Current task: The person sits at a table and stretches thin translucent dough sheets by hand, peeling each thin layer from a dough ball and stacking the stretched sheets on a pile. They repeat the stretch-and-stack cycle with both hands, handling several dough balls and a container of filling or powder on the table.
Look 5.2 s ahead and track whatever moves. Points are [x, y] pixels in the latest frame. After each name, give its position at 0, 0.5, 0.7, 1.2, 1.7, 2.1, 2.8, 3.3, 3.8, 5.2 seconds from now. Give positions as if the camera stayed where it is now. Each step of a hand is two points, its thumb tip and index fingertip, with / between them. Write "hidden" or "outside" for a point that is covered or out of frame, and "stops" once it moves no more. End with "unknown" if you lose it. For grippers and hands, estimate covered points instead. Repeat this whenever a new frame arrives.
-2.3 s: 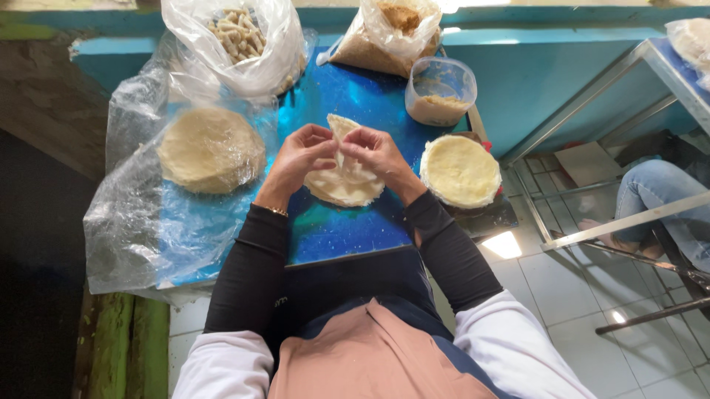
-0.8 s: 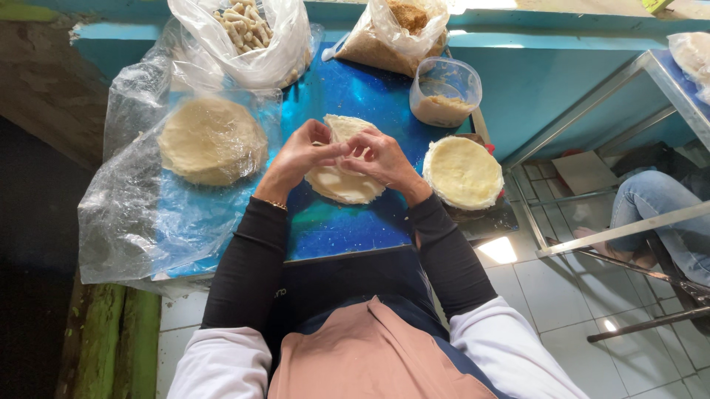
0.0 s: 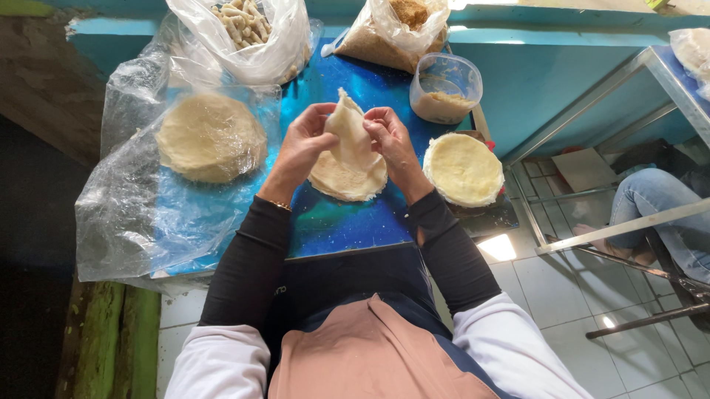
thin translucent dough sheet: [351, 135] [355, 139] [350, 141] [353, 138] [356, 138] [372, 137] [416, 137] [462, 171] [467, 175] [463, 167]
left hand: [337, 136]/[341, 108] [341, 142]/[348, 109] [336, 141]/[346, 111] [342, 130]/[344, 128] [338, 134]/[338, 128] [323, 134]/[322, 129] [320, 141]/[315, 137] [423, 169]/[423, 123] [452, 151]/[458, 138] [437, 190]/[443, 178]
right hand: [368, 120]/[368, 117] [360, 120]/[368, 110] [360, 121]/[366, 116] [358, 121]/[364, 122] [353, 127]/[365, 123] [377, 114]/[389, 114] [434, 108]/[446, 109] [469, 145]/[468, 136] [484, 152]/[487, 147] [458, 195]/[456, 184]

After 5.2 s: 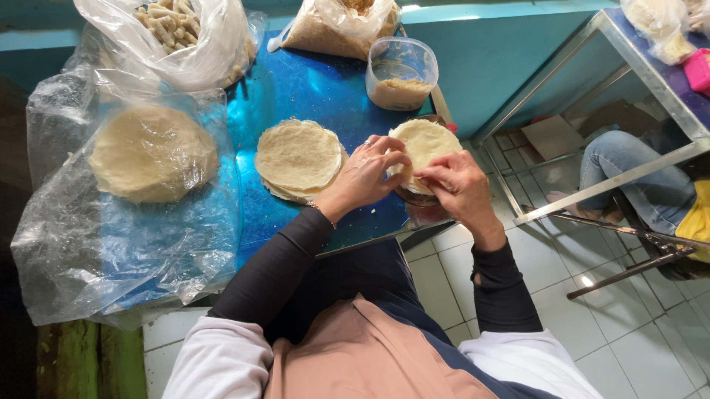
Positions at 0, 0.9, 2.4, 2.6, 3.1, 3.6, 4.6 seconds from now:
thin translucent dough sheet: hidden hidden hidden [298, 146] [296, 122] [303, 119] [307, 118]
left hand: [403, 178]/[407, 166] [406, 175]/[405, 166] [260, 103]/[264, 98] [258, 101]/[262, 100] [273, 101]/[291, 108] [283, 107]/[291, 112] [292, 112]/[297, 116]
right hand: [424, 182]/[420, 171] [419, 179]/[425, 174] [300, 189]/[301, 179] [308, 143]/[307, 140] [297, 121]/[298, 113] [303, 115]/[304, 109] [312, 103]/[310, 106]

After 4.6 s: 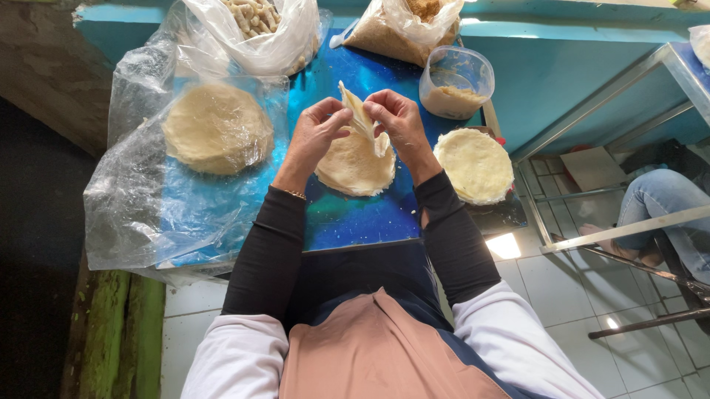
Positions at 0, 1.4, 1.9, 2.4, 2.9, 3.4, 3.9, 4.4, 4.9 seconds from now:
thin translucent dough sheet: [362, 117] [364, 117] [362, 114] [359, 119] [360, 118] [358, 111] [344, 112] [331, 105] [323, 104]
round yellowish layered dough sheet: hidden hidden hidden hidden hidden hidden [371, 110] [376, 100] [394, 95]
left hand: [349, 110]/[352, 114] [362, 121]/[353, 119] [353, 120]/[353, 118] [341, 105]/[349, 114] [350, 115]/[352, 119] [340, 105]/[342, 106] [330, 91]/[332, 99] [305, 83]/[308, 89] [288, 78]/[290, 80]
right hand: [369, 103]/[366, 106] [368, 113]/[367, 108] [368, 108]/[367, 105] [363, 113]/[363, 112] [368, 108]/[369, 105] [381, 94]/[383, 91] [379, 93]/[383, 90] [402, 86]/[405, 80] [434, 75]/[435, 72]

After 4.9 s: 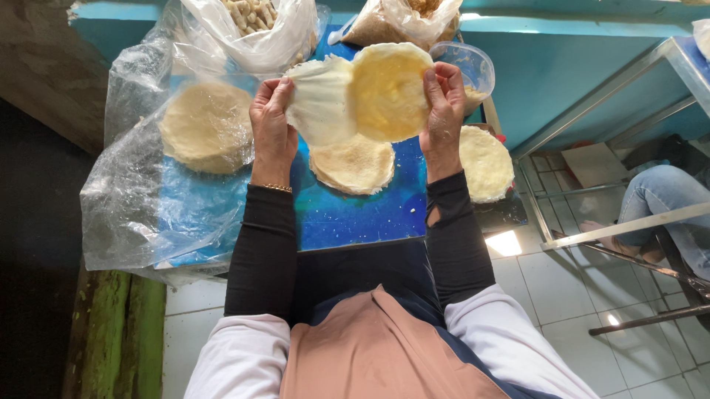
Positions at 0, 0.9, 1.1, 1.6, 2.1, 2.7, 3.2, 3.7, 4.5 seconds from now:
thin translucent dough sheet: [321, 102] [331, 102] [356, 126] [397, 154] [478, 163] stops
round yellowish layered dough sheet: [392, 92] [357, 156] [357, 156] [357, 156] [357, 156] [357, 156] [357, 156] [357, 156] hidden
left hand: [285, 75]/[286, 78] [328, 94]/[330, 85] [334, 99]/[338, 85] [381, 140]/[387, 133] [470, 139]/[474, 129] [451, 146]/[467, 106] [442, 155]/[450, 129] [423, 164]/[434, 148] [344, 108]/[345, 111]
right hand: [432, 72]/[433, 68] [336, 165]/[345, 102] [365, 126]/[355, 97] [415, 147]/[406, 141] [505, 145]/[505, 142] [497, 148]/[503, 135] [500, 157]/[516, 138] [498, 176]/[490, 168] [373, 115]/[376, 115]

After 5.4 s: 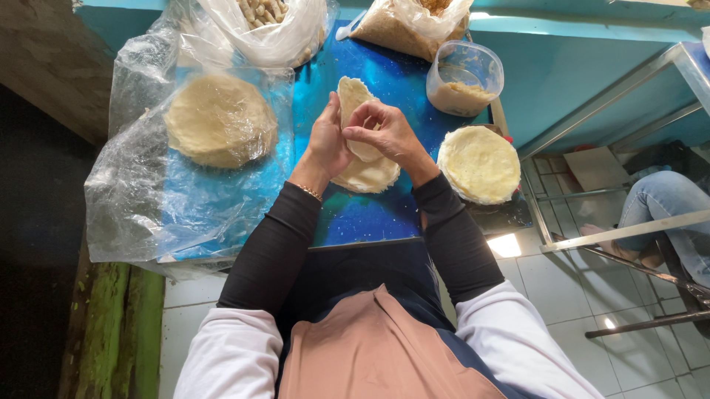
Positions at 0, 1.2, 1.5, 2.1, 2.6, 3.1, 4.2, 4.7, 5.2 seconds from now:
thin translucent dough sheet: [358, 116] [366, 117] [370, 116] [361, 111] [362, 110] [346, 105] [314, 103] [337, 132] [405, 97]
round yellowish layered dough sheet: hidden hidden hidden hidden hidden [390, 106] [375, 116] [369, 154] [369, 154]
left hand: [332, 93]/[363, 92] [349, 103]/[350, 111] [360, 109]/[365, 115] [355, 98]/[354, 104] [354, 97]/[354, 106] [317, 82]/[322, 91] [290, 72]/[299, 75] [325, 90]/[331, 89] [341, 87]/[349, 95]
right hand: [347, 133]/[353, 127] [369, 110]/[371, 100] [367, 106]/[371, 97] [367, 105]/[368, 99] [376, 90]/[370, 90] [405, 78]/[397, 80] [398, 82]/[389, 84] [370, 111]/[347, 107] [406, 82]/[403, 82]

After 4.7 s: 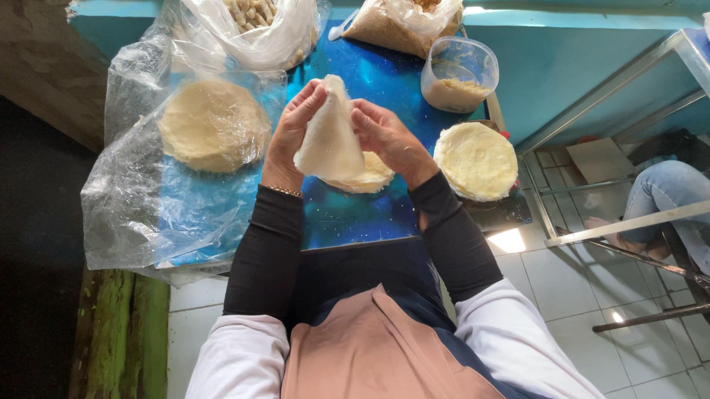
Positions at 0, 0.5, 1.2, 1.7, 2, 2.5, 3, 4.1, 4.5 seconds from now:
thin translucent dough sheet: [330, 133] [397, 95] [368, 120] [395, 128] [461, 149] [475, 158] stops
round yellowish layered dough sheet: [362, 162] [362, 162] [362, 162] [362, 162] [362, 162] [362, 162] [362, 162] [362, 162] [352, 151]
left hand: [317, 91]/[323, 90] [334, 88]/[343, 95] [342, 99]/[378, 100] [368, 116]/[374, 107] [434, 128]/[439, 126] [457, 132]/[460, 122] [451, 144]/[459, 122] [324, 91]/[328, 88] [332, 157]/[320, 148]
right hand: [363, 111]/[340, 107] [398, 80]/[395, 80] [395, 87]/[381, 92] [412, 97]/[412, 90] [488, 120]/[488, 114] [503, 131]/[505, 127] [506, 143]/[521, 126] [360, 188]/[362, 180] [350, 174]/[357, 166]

